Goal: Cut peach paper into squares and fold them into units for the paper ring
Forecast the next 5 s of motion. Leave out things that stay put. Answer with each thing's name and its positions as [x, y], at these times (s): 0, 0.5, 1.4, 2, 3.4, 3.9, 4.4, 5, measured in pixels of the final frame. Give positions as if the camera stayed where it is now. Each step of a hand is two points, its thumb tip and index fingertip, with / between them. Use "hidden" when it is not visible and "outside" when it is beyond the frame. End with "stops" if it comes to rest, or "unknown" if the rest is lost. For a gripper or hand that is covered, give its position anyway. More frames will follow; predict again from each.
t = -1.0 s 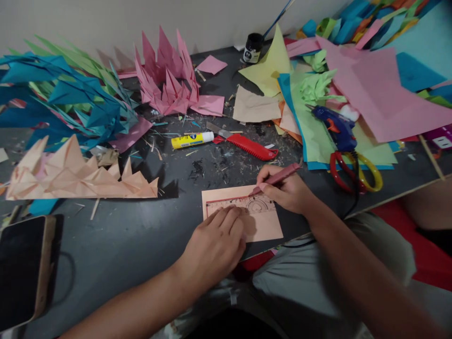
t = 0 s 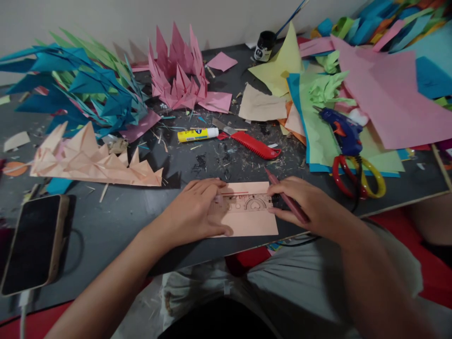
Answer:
pink pen: [286, 197] [295, 195] [287, 204] [287, 207] [288, 206] [288, 208] [287, 209] [264, 197]
clear plastic ruler: [246, 202] [245, 198] [243, 209] [242, 212] stops
left hand: [229, 233]/[228, 196] [220, 215]/[217, 192] [242, 231]/[238, 227] stops
right hand: [271, 209]/[267, 198] [279, 206]/[277, 196] [274, 214]/[269, 206] [274, 216]/[270, 208] [273, 217]/[270, 208] [273, 218]/[270, 209] [272, 219]/[269, 211] [243, 200]/[231, 200]

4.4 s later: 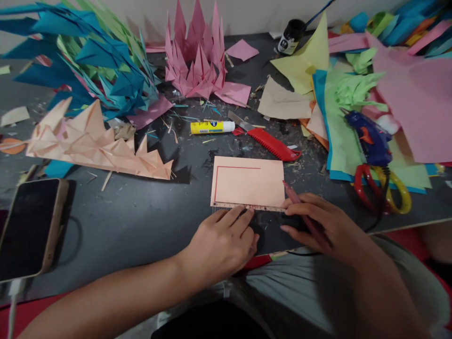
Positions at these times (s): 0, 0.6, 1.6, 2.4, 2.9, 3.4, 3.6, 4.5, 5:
pink pen: [307, 216] [289, 202] [274, 189] [292, 187] [298, 166] [307, 166] [310, 162] [295, 168] [293, 170]
clear plastic ruler: [256, 216] [256, 215] [256, 216] [258, 216] [258, 226] [253, 245] [251, 213] [250, 209] [251, 209]
left hand: [257, 236]/[250, 232] [254, 237]/[248, 233] [252, 239]/[250, 230] [257, 235]/[250, 231] [260, 257]/[245, 246] [241, 223]/[240, 237] [240, 180]/[242, 193] [259, 207]/[254, 181] [256, 212]/[254, 184]
right hand: [287, 225]/[286, 216] [262, 203]/[249, 201] [257, 195]/[254, 204] [273, 192]/[273, 201] [288, 167]/[271, 163] [296, 164]/[279, 161] [300, 159]/[284, 160] [283, 167]/[268, 168] [280, 170]/[267, 169]

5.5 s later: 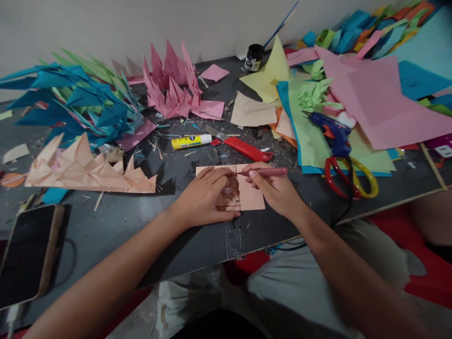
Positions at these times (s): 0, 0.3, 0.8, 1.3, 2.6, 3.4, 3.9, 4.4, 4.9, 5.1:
pink pen: [263, 172] [263, 173] [261, 178] [259, 183] [265, 181] [309, 159] [288, 161] hidden hidden hidden
clear plastic ruler: [233, 212] [233, 211] [232, 212] [232, 213] [226, 212] [225, 213] [202, 196] [191, 186] [198, 188] [198, 189]
peach paper with red outline: [230, 188] [230, 188] [230, 188] [230, 188] [230, 188] [230, 188] [226, 194] [231, 200] [235, 205] [234, 202]
left hand: [238, 216]/[232, 189] [239, 216]/[233, 189] [239, 216]/[235, 185] [239, 217]/[236, 183] [229, 189]/[232, 183] [236, 202]/[218, 164] [209, 184]/[216, 166] [200, 181]/[215, 167] [207, 183]/[217, 170] [207, 181]/[218, 171]
right hand: [251, 173]/[242, 173] [250, 174]/[241, 175] [248, 181]/[243, 191] [246, 188]/[242, 199] [254, 181]/[248, 181] [299, 157]/[285, 145] [278, 163]/[280, 152] [262, 161]/[259, 159] [264, 158]/[260, 159] [265, 158]/[261, 159]

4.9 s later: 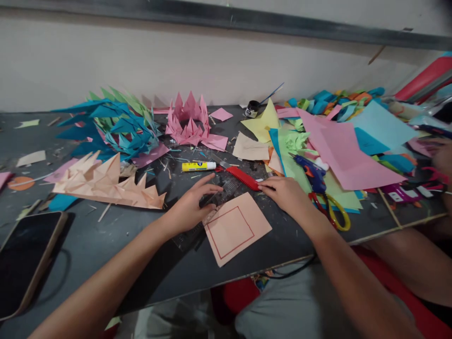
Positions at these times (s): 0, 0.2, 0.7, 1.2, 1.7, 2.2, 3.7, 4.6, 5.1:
clear plastic ruler: [210, 207] [209, 209] [209, 209] [195, 206] [196, 199] stops
left hand: [212, 204]/[222, 193] [212, 202]/[222, 195] [215, 213]/[217, 203] [218, 215]/[224, 210] [223, 224]/[226, 221] [222, 221]/[225, 218] [217, 220]/[223, 209] stops

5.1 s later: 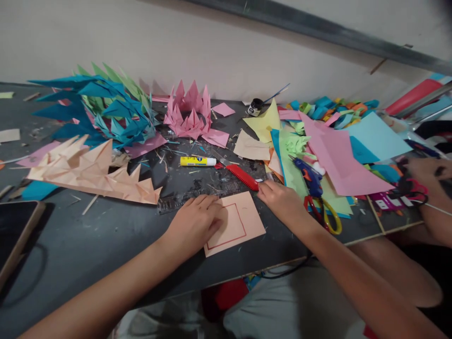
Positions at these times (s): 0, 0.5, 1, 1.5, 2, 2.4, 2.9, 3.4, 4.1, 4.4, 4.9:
right hand: [262, 189]/[260, 191] [262, 188]/[258, 187] [263, 190]/[261, 191] [263, 189]/[256, 187] [265, 189]/[258, 189] [262, 185]/[259, 187] [261, 182]/[259, 185] [261, 180]/[259, 183] [262, 178]/[259, 182] [264, 177]/[258, 181] [255, 179]/[248, 177]

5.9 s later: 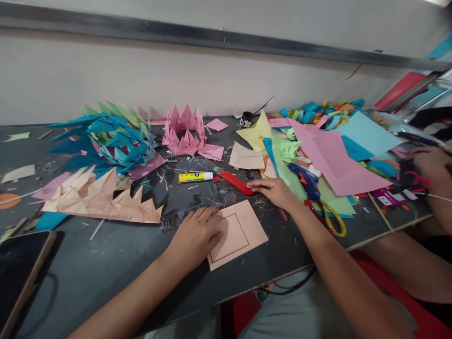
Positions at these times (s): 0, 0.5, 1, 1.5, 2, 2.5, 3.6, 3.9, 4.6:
right hand: [255, 187]/[246, 186] [263, 190]/[243, 189] [260, 189]/[247, 191] [261, 190]/[254, 191] [260, 186]/[257, 186] [258, 184]/[257, 186] [260, 187]/[258, 189] [263, 190]/[264, 189] [387, 290]/[390, 285]

